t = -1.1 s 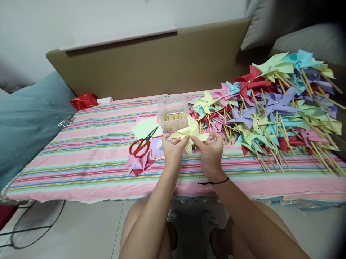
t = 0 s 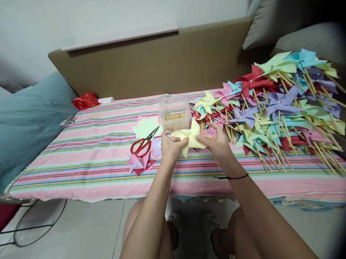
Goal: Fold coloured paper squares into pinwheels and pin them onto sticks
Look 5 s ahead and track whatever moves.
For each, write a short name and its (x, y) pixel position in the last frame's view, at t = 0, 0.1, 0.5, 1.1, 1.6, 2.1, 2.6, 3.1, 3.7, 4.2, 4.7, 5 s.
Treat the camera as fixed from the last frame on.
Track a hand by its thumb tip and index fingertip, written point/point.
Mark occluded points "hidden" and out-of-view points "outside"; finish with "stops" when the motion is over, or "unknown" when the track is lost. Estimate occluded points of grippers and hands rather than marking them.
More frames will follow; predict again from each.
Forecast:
pale yellow paper pinwheel: (191, 137) (193, 141) (196, 147) (194, 145) (169, 136) (170, 136) (173, 136) (179, 135) (182, 136) (187, 132) stops
small metal thumbtack: hidden hidden hidden hidden hidden hidden (199, 139) (201, 136) (201, 132) (191, 136) stops
left hand: (190, 138)/(172, 133) (191, 142)/(175, 135) (195, 148)/(179, 138) (194, 146)/(179, 136) (167, 137)/(153, 132) (168, 136)/(155, 132) (172, 136)/(157, 131) (178, 135)/(162, 130) (182, 137)/(166, 130) (190, 135)/(180, 131) (192, 137)/(185, 137) (191, 137)/(186, 136)
right hand: (196, 136)/(206, 124) (196, 140)/(206, 124) (196, 146)/(204, 128) (193, 144)/(203, 130) (200, 142)/(199, 144) (196, 144)/(194, 147) (199, 141)/(198, 143) (199, 134)/(205, 132) (201, 133)/(201, 130) (192, 137)/(192, 138) stops

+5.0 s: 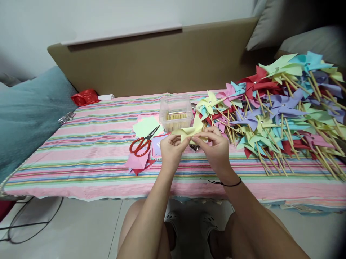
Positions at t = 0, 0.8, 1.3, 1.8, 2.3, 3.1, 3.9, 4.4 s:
pale yellow paper pinwheel: (190, 132) (194, 134) (195, 136) (195, 133) (196, 135) (197, 140) (195, 138) (195, 138)
right hand: (194, 137)/(193, 136) (194, 138)/(194, 138) (195, 138)/(195, 138) (196, 137)/(196, 137) (196, 138)/(209, 130) (195, 141)/(207, 122) (195, 141)/(209, 117) (197, 139)/(206, 125)

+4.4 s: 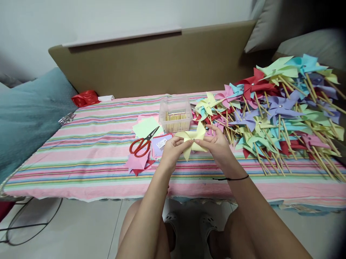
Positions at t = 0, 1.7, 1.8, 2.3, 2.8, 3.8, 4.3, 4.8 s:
pale yellow paper pinwheel: (194, 139) hidden (122, 141) (125, 136) (171, 133) (189, 143) (187, 145) (188, 147)
thin wooden stick: hidden hidden hidden (168, 98) (189, 134) (197, 142) (195, 143) (195, 144)

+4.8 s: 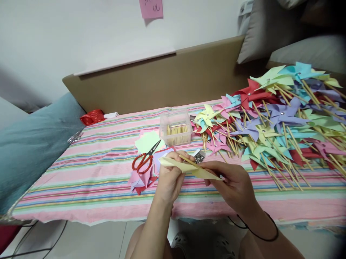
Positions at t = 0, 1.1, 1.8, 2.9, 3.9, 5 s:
pale yellow paper pinwheel: (187, 168) (181, 176) (182, 171) (185, 171) (183, 176) (181, 174)
thin wooden stick: (195, 165) (194, 170) (194, 168) (194, 169) stops
left hand: (187, 164)/(179, 163) (182, 171)/(176, 171) (182, 166)/(177, 166) stops

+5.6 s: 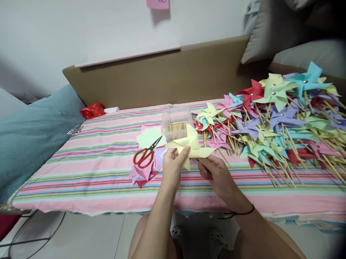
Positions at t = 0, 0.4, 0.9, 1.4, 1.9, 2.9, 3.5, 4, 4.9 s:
pale yellow paper pinwheel: (189, 147) (190, 147) (191, 147) (186, 145) (183, 144) (194, 137) (189, 141) (184, 142) (303, 61)
thin wooden stick: (199, 160) (198, 160) (199, 161) (199, 162) (195, 158) (202, 153) (199, 158) (197, 158) (310, 90)
small metal thumbtack: hidden hidden hidden hidden hidden (194, 137) (189, 141) (184, 142) hidden
left hand: (190, 146)/(188, 144) (192, 145)/(189, 141) (193, 145)/(190, 140) (188, 144)/(185, 142) (186, 143)/(181, 140) (187, 144)/(182, 142) (180, 141)/(177, 141) (175, 141)/(173, 140) (183, 147)/(181, 146)
right hand: (199, 155)/(204, 167) (199, 156)/(204, 168) (200, 157)/(205, 168) (198, 155)/(195, 164) (196, 163)/(194, 163) (202, 158)/(200, 157) (199, 162)/(198, 162) (200, 166)/(201, 164) (301, 98)/(299, 100)

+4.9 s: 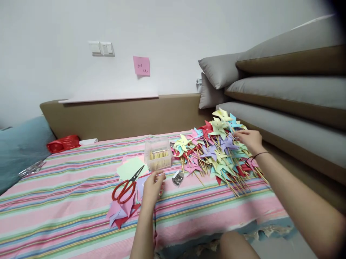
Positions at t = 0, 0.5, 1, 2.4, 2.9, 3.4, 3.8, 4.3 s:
pale yellow paper pinwheel: (223, 117) (221, 122) (220, 125) stops
light green pinwheel on a stick: (219, 128) (219, 128) (219, 128) (219, 128) (249, 206) (237, 194) (228, 185) (226, 192)

